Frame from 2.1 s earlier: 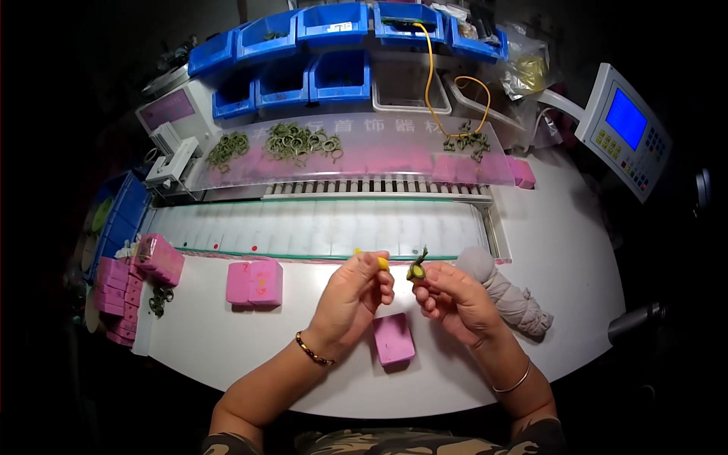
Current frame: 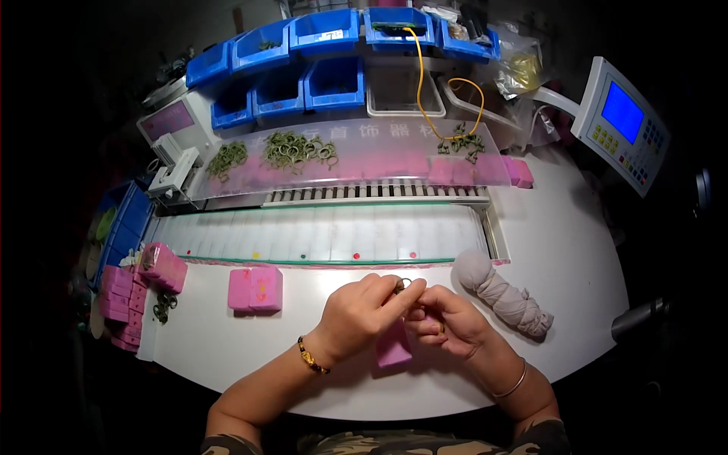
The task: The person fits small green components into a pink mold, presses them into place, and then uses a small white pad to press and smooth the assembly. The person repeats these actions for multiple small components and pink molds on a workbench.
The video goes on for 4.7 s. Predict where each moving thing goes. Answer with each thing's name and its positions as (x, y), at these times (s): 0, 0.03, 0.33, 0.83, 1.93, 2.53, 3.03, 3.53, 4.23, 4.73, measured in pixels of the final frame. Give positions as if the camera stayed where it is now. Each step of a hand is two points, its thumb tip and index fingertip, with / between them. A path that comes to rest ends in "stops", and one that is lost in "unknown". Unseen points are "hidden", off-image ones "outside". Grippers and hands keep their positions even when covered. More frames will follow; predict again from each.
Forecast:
pink and yellow core plug: hidden hidden hidden hidden (366, 255) (396, 300) (411, 307) (420, 318) (426, 316) (468, 250)
pink and yellow core socket: hidden hidden (452, 294) (447, 297) (429, 279) (441, 301) (439, 309) (435, 324) (431, 325) (462, 269)
green wax ring: (404, 284) (405, 283) (377, 250) hidden hidden hidden hidden hidden hidden hidden
left hand: (392, 300)/(417, 281) (392, 300)/(417, 281) (368, 255)/(382, 239) (367, 241)/(370, 246) (379, 259)/(390, 241) (397, 307)/(402, 290) (403, 308)/(405, 294) (407, 321)/(413, 306) (418, 334)/(428, 315) (402, 324)/(415, 286)
right hand: (416, 295)/(412, 305) (416, 295)/(414, 305) (423, 289)/(429, 293) (440, 291)/(439, 274) (437, 285)/(420, 263) (446, 310)/(449, 292) (442, 322)/(448, 303) (436, 336)/(442, 315) (422, 336)/(425, 299) (460, 280)/(458, 253)

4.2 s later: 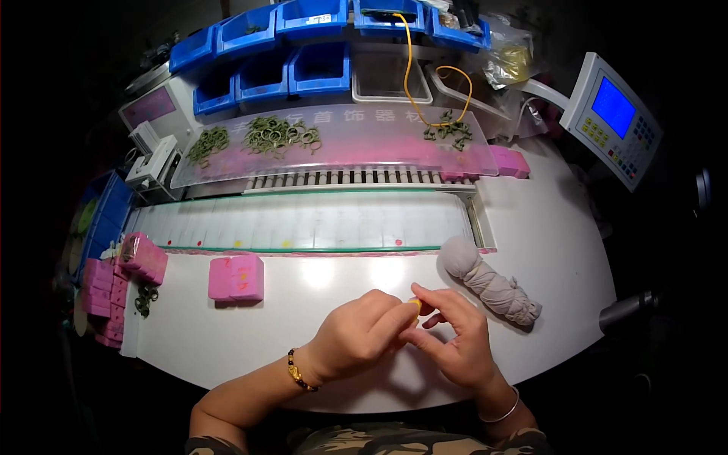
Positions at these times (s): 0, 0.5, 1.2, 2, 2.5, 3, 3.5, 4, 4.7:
pink rubber mold: (378, 335) (378, 335) (378, 335) (381, 331) (377, 335) (365, 333) (371, 338) (379, 338) (361, 301)
pink and yellow core plug: (413, 307) (453, 239) (480, 231) (446, 287) (390, 335) (377, 331) (384, 337) hidden hidden
pink and yellow core socket: (417, 316) (447, 259) (471, 246) (440, 306) (382, 350) (379, 338) (389, 345) hidden hidden
left hand: (404, 325)/(414, 305) (387, 315)/(401, 276) (360, 321)/(366, 293) (381, 355)/(367, 325) (374, 349)/(365, 323) (359, 332)/(353, 314) (379, 345)/(365, 319) (390, 360)/(380, 321) (374, 319)/(364, 281)
right hand: (408, 328)/(411, 289) (446, 270)/(443, 242) (466, 261)/(474, 232) (432, 324)/(446, 278) (377, 362)/(393, 319) (380, 349)/(391, 308) (381, 352)/(393, 303) (403, 351)/(392, 308) (386, 302)/(389, 291)

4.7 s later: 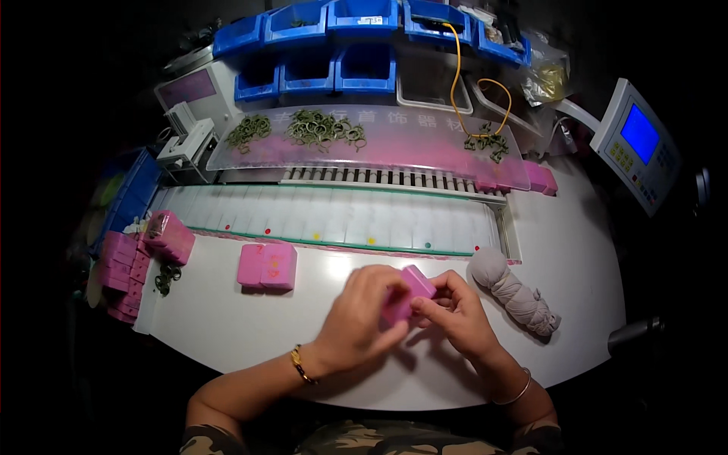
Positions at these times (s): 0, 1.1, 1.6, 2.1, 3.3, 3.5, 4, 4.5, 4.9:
pink rubber mold: (407, 293) (237, 196) stops
pink rubber mold: (279, 266) (335, 280) (404, 313) (401, 305) (398, 320) (402, 319) (402, 318) (402, 333) (402, 323)
white cloth pad: (514, 295) (514, 295) (514, 295) (514, 295) (514, 295) (514, 295) (502, 282) (456, 312) (476, 325)
left hand: (403, 317)/(398, 279) (339, 305)/(330, 263) (385, 328)/(397, 299) (385, 297)/(392, 292) (398, 361)/(408, 288) (402, 361)/(411, 284) (400, 362)/(409, 283) (398, 358)/(405, 285) (401, 357)/(405, 306)
right hand: (416, 302)/(418, 291) (409, 336)/(410, 312) (418, 328)/(413, 316) (414, 331)/(408, 324) (432, 291)/(436, 271) (438, 289)/(438, 271) (501, 295)/(498, 245) (434, 329)/(408, 304) (461, 332)/(439, 303)

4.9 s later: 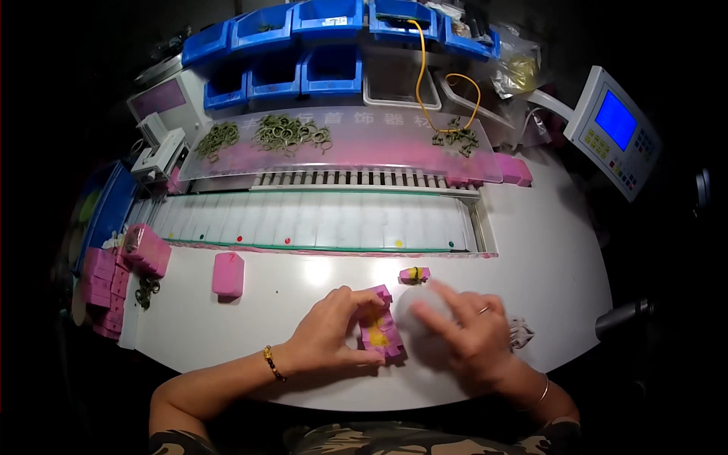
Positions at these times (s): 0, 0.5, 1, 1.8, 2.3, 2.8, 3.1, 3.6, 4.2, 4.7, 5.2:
pink rubber mold: (379, 324) (391, 344) stops
white cloth pad: (455, 323) (507, 280) stops
pink and yellow core plug: (406, 275) (404, 273) (388, 264) hidden hidden hidden hidden (385, 155) (390, 280) (409, 318) (407, 335)
pink and yellow core socket: (422, 274) (417, 275) (403, 265) (410, 276) (419, 272) (431, 280) (433, 278) (436, 276) (432, 278) (430, 318) (422, 334)
green wax ring: (415, 274) (412, 276) (400, 264) (392, 271) (391, 270) (399, 277) (401, 277) hidden hidden hidden hidden
left hand: (382, 358)/(382, 307) (394, 351)/(397, 336) (379, 259)/(390, 256) (394, 268)/(407, 268) (394, 275)/(395, 264) (404, 290)/(402, 274) (397, 268)/(398, 291) (385, 117)/(390, 133) (381, 280)/(393, 266) (388, 329)/(401, 314) (395, 348)/(404, 330)
right hand: (441, 330)/(416, 302) (422, 284)/(415, 260) (413, 268)/(400, 273) (404, 279)/(414, 279) (431, 262)/(419, 262) (410, 274)/(411, 282) (413, 283)/(418, 277) (417, 284)/(417, 263) (428, 288)/(422, 264) (429, 328)/(433, 304) (416, 344)/(420, 324)

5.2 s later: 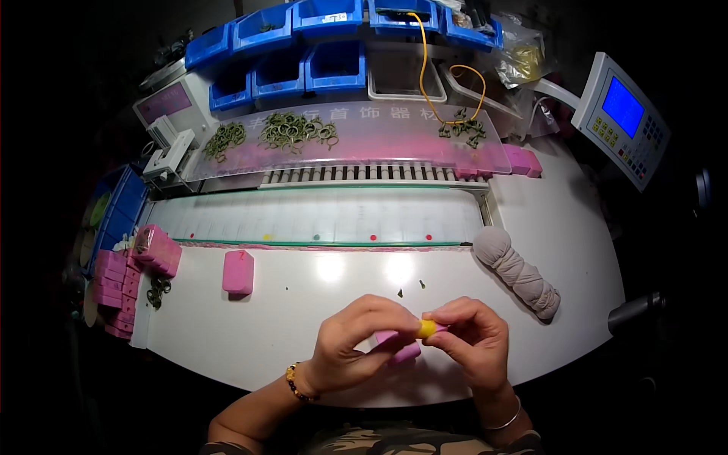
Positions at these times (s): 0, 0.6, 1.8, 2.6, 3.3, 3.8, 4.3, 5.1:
pink rubber mold: (399, 347) (399, 347) (399, 347) (402, 341) (404, 324) (406, 323) (414, 332) (418, 332)
pink and yellow core plug: (417, 330) hidden (505, 236) (499, 231) (417, 333) (433, 342) (425, 342) hidden
pink and yellow core socket: (432, 329) hidden (499, 244) (493, 243) (411, 348) (426, 357) (421, 349) hidden
left hand: (406, 343)/(414, 325) (411, 335)/(427, 319) (379, 326)/(382, 306) (392, 358)/(397, 327) (401, 346)/(391, 322) (409, 348)/(400, 329) (415, 359)/(410, 333) (413, 361)/(415, 339)
right hand: (427, 339)/(431, 318) (424, 331)/(428, 292) (497, 255)/(500, 233) (488, 253)/(502, 231) (407, 358)/(418, 319) (418, 367)/(438, 324) (403, 350)/(428, 321) (411, 367)/(430, 306)

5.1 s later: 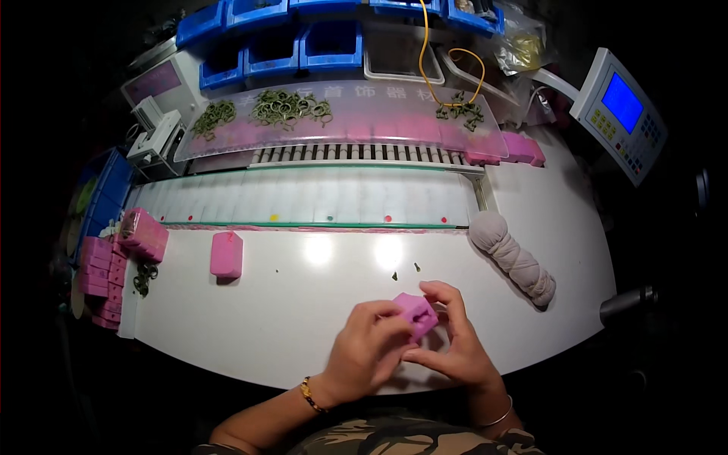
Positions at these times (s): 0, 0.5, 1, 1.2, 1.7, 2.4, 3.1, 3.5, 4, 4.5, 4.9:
pink rubber mold: (414, 315) (410, 304) (376, 275) (283, 187) (203, 183) stops
pink rubber mold: (226, 255) (226, 255) (226, 255) (226, 255) (226, 255) (399, 306) (389, 304) (389, 300) (390, 304) (392, 307) (391, 312)
left hand: (405, 346)/(407, 323) (393, 318)/(382, 292) (382, 290)/(370, 260) (293, 202)/(280, 191) (240, 216)/(215, 195) (395, 330)/(394, 297) (375, 309)/(377, 288) (370, 292)/(379, 285) (374, 293)/(385, 285) (400, 328)/(406, 280) (395, 350)/(408, 278)
right hand: (403, 352)/(421, 289) (409, 326)/(424, 301) (424, 305)/(426, 293) (423, 312)/(422, 297) (422, 314)/(425, 299) (407, 329)/(411, 301) (407, 318)/(403, 310) (406, 321)/(404, 317) (413, 330)/(412, 329) (415, 353)/(411, 346) (403, 329)/(431, 276)

